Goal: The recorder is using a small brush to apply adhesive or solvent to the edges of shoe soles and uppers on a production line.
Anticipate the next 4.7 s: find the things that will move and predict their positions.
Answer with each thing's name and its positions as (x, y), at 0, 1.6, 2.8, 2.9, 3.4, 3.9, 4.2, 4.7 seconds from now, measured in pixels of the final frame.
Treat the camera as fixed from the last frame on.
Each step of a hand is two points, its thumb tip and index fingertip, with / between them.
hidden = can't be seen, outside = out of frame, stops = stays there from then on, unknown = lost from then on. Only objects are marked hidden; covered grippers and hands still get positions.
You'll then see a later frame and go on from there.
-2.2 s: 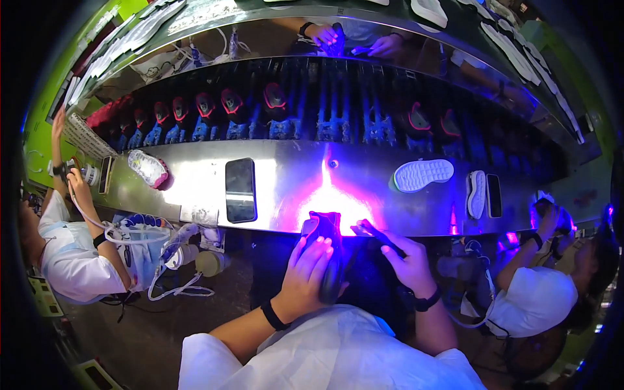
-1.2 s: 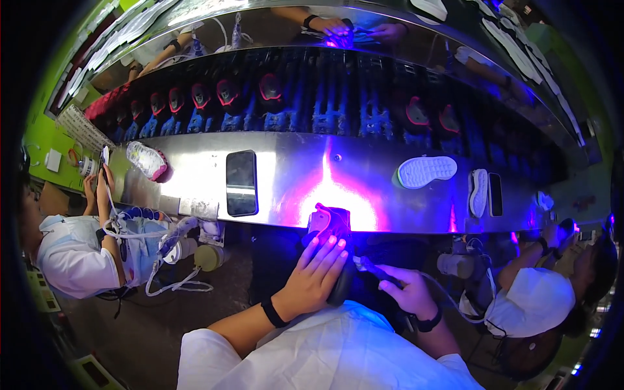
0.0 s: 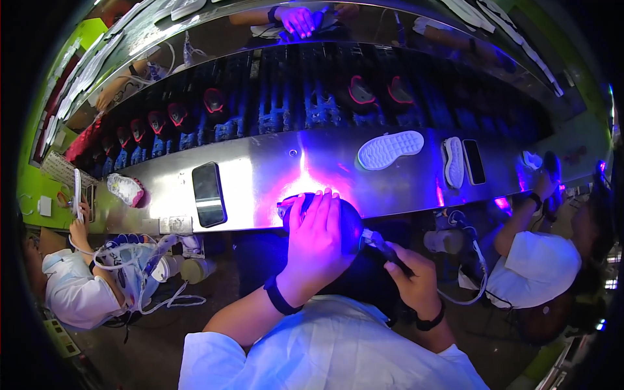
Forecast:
small glue brush with hose: (386, 252) (380, 221) (393, 249) (396, 245) (399, 217) (387, 218) (384, 218) (422, 197)
black shoe upper with red trim: (324, 220) (339, 232) (317, 216) (319, 217) (340, 223) (330, 219) (321, 225) (348, 199)
left hand: (350, 234)/(336, 195) (341, 268)/(340, 222) (322, 218)/(318, 207) (318, 212)/(321, 207) (315, 209)/(337, 214) (320, 216)/(354, 217) (308, 210)/(336, 208) (332, 234)/(334, 178)
right hand: (385, 266)/(387, 243) (383, 235)/(379, 213) (398, 264)/(392, 242) (399, 259)/(394, 237) (410, 231)/(405, 208) (390, 230)/(385, 208) (384, 230)/(382, 210) (426, 215)/(426, 184)

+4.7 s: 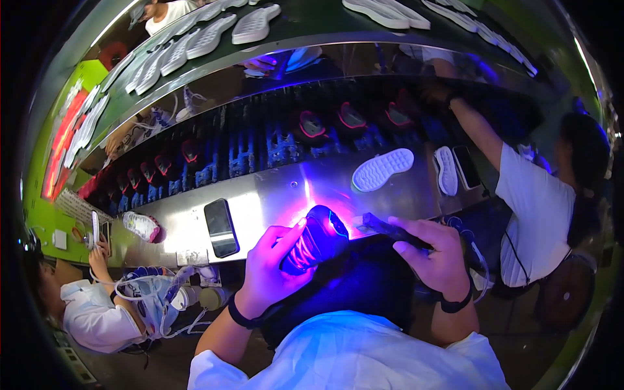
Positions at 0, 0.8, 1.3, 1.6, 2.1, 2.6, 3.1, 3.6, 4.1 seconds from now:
small glue brush with hose: (390, 230) (397, 235) (389, 241) (390, 238) (386, 233) (410, 220) (403, 211) (401, 211) (417, 218)
black shoe upper with red trim: (314, 241) (333, 248) (320, 250) (325, 253) (312, 219) (272, 168) (247, 136) stops
black shoe upper with red trim: (312, 125) (312, 125) (312, 125) (312, 125) (312, 125) (312, 125) (286, 126) (260, 124) (346, 121)
left hand: (311, 267)/(302, 220) (321, 274)/(330, 228) (313, 276)/(318, 233) (319, 285)/(322, 236) (320, 229)/(312, 190) (222, 132)/(218, 138) (298, 115)/(293, 116) (262, 110)/(250, 102) (331, 121)/(315, 126)
right hand: (396, 248)/(393, 217) (414, 252)/(408, 226) (406, 254)/(397, 230) (407, 252)/(399, 228) (388, 248)/(386, 228) (407, 236)/(405, 230) (401, 228)/(402, 212) (402, 226)/(402, 210) (413, 234)/(414, 217)

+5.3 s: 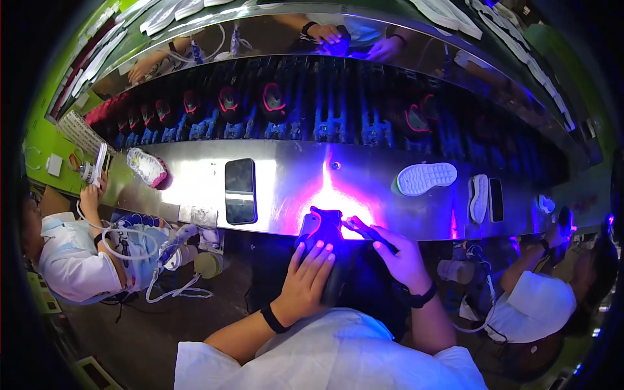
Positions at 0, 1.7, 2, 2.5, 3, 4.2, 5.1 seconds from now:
small glue brush with hose: (371, 234) (392, 273) (405, 275) (425, 244) (410, 229) (406, 270) (411, 269)
black shoe upper with red trim: (325, 246) (352, 245) (368, 240) (372, 215) (359, 205) (378, 252) (347, 253)
left hand: (339, 284)/(332, 255) (366, 270)/(363, 235) (382, 255)/(377, 219) (392, 238)/(381, 192) (344, 233)/(356, 183) (375, 263)/(372, 238) (339, 234)/(349, 242)
right hand: (375, 246)/(375, 228) (389, 288)/(386, 266) (396, 291)/(398, 269) (425, 259)/(427, 236) (406, 245)/(409, 225) (405, 282)/(404, 261) (417, 285)/(416, 262)

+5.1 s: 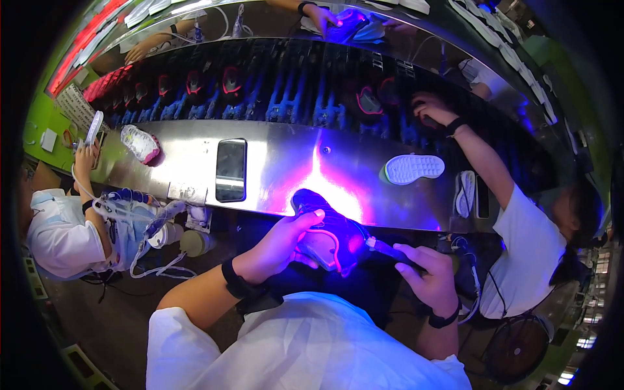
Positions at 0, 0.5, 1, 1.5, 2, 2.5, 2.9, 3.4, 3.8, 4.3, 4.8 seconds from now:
small glue brush with hose: (392, 253) (401, 233) (396, 249) (378, 229) (413, 220) (415, 219) (411, 219) (412, 219) (412, 214) (425, 222) (432, 226)
black shoe upper with red trim: (327, 232) (345, 229) (343, 239) (336, 213) (266, 92) (300, 81) stops
black shoe upper with red trim: (369, 100) (369, 100) (369, 100) (369, 100) (369, 100) (357, 93) (353, 85) (327, 77) (365, 83) (405, 136) (388, 222)
left hand: (319, 213)/(329, 224) (326, 217)/(354, 231) (329, 224)/(364, 239) (330, 220)/(342, 187) (279, 79)/(266, 77) (354, 82)/(345, 79) (339, 80)/(324, 80) (308, 68)/(298, 64) (331, 67)/(323, 62) (357, 127)/(356, 108) (360, 218)/(371, 202)
right hand: (397, 269)/(397, 245) (404, 249)/(405, 225) (391, 257)/(391, 235) (373, 244)/(378, 221) (405, 237)/(410, 220) (407, 231)/(409, 220) (406, 233)/(408, 221) (406, 231)/(410, 221) (408, 226)/(416, 214) (419, 232)/(424, 222) (425, 237)/(431, 219)

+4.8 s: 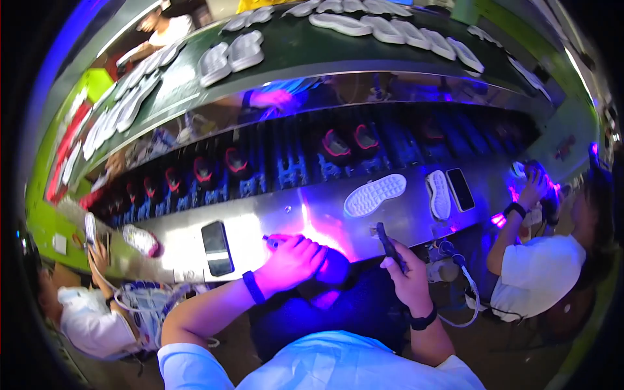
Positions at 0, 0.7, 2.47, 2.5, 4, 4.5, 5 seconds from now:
small glue brush with hose: (389, 247) (338, 258) (379, 287) (379, 285) (365, 260) (372, 278) (381, 289)
black shoe upper with red trim: (317, 263) (302, 281) (325, 261) (326, 261) (329, 274) (332, 277) (324, 270)
left hand: (316, 264)/(320, 247) (317, 312)/(311, 289) (349, 273)/(332, 242) (349, 271)/(333, 240) (330, 299)/(329, 265) (328, 280)/(330, 263) (318, 270)/(317, 257)
right hand: (384, 261)/(386, 240) (342, 269)/(340, 254) (378, 300)/(379, 279) (379, 298)/(380, 277) (371, 275)/(365, 254) (375, 290)/(368, 271) (386, 304)/(378, 286)

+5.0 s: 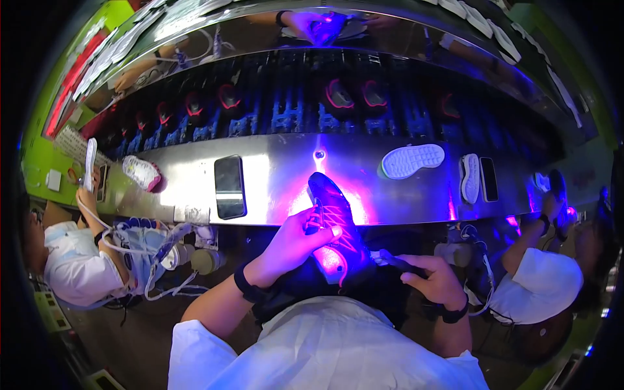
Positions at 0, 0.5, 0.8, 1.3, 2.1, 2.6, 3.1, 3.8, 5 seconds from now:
small glue brush with hose: (398, 262) (393, 252) (393, 236) (393, 231) (375, 238) (418, 215) (417, 204) (422, 219) (383, 226)
black shoe upper with red trim: (334, 228) (333, 240) (343, 240) (345, 234) (333, 208) (264, 110) (269, 104) stops
black shoe upper with red trim: (338, 95) (338, 95) (338, 95) (338, 95) (338, 95) (338, 95) (321, 94) (364, 92) (337, 240)
left hand: (338, 232)/(336, 215) (314, 228)/(333, 234) (315, 226)/(341, 230) (323, 225)/(361, 241) (312, 207)/(323, 180) (265, 85)/(253, 84) (322, 79)/(316, 79) (350, 84)/(339, 83) (356, 270)/(343, 239)
right hand: (401, 280)/(395, 258) (400, 268)/(396, 243) (404, 251)/(399, 225) (398, 243)/(394, 220) (375, 252)/(373, 227) (412, 233)/(414, 220) (412, 220)/(414, 206) (416, 233)/(420, 217) (388, 240)/(387, 222)

